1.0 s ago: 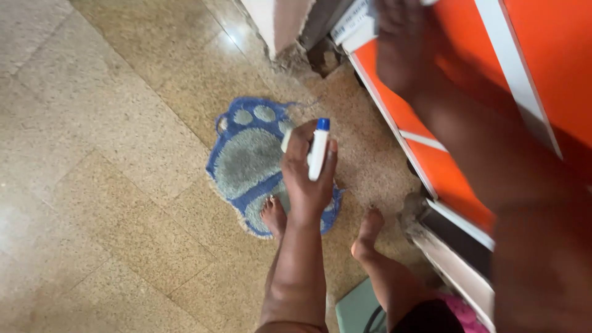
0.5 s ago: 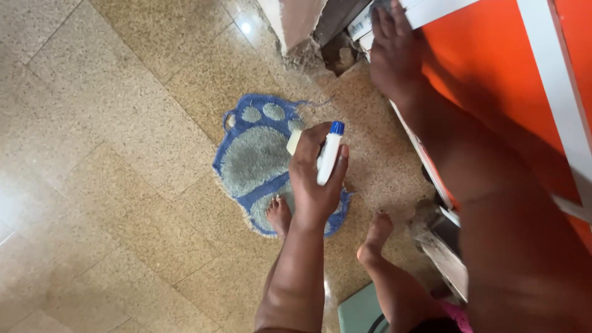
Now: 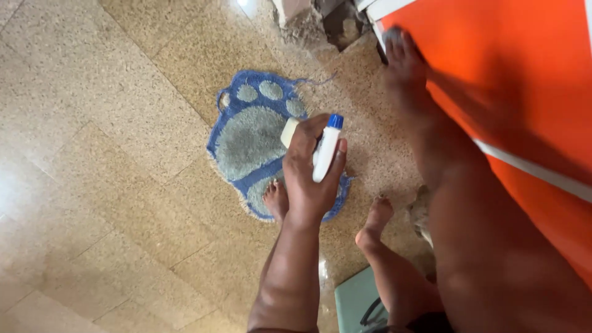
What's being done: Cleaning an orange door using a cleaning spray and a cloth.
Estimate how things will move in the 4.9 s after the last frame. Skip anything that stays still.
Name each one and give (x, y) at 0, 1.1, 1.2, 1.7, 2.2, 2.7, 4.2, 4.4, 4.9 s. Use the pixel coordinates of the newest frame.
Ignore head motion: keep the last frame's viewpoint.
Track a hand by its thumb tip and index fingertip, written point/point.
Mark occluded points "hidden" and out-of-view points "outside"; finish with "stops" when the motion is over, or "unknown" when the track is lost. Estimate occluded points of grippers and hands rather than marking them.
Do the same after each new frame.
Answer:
white spray bottle with blue nozzle: (317, 143) (324, 146) (322, 145) (322, 151) (326, 146) (322, 151) (324, 128) (330, 134) (330, 140)
grey cleaning cloth: (393, 36) (412, 80) (417, 100) (400, 21) (415, 24) (418, 56) (358, 30) (373, 44) (382, 92)
left hand: (344, 140)/(330, 118) (349, 148)/(338, 126) (351, 147)/(339, 125) (353, 151)/(341, 130) (355, 151)/(343, 127) (353, 152)/(340, 130) (359, 132)/(346, 108) (362, 137)/(350, 112) (361, 140)/(349, 118)
right hand: (387, 67)/(392, 52) (400, 102)/(403, 92) (409, 120)/(412, 114) (412, 88)/(417, 83) (427, 61)/(422, 57) (429, 57)/(430, 56) (377, 67)/(386, 51) (382, 56)/(389, 49) (389, 99)/(395, 94)

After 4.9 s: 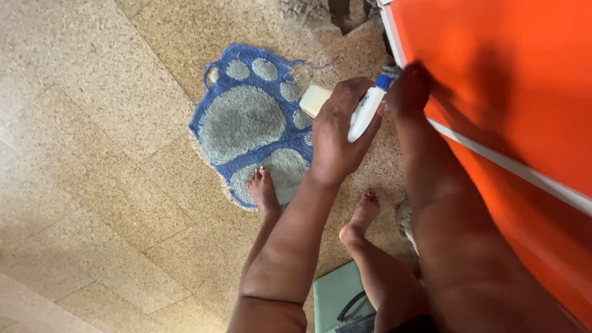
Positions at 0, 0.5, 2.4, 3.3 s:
white spray bottle with blue nozzle: (350, 107) (349, 106) (340, 116) (325, 129)
grey cleaning cloth: (392, 73) (403, 9) (461, 17) (401, 38)
left hand: (383, 108)/(372, 83) (381, 107)/(371, 84) (366, 118)/(354, 95) (356, 127)/(347, 104)
right hand: (399, 80)/(406, 75) (424, 16)/outside (464, 22)/outside (406, 63)/(409, 56)

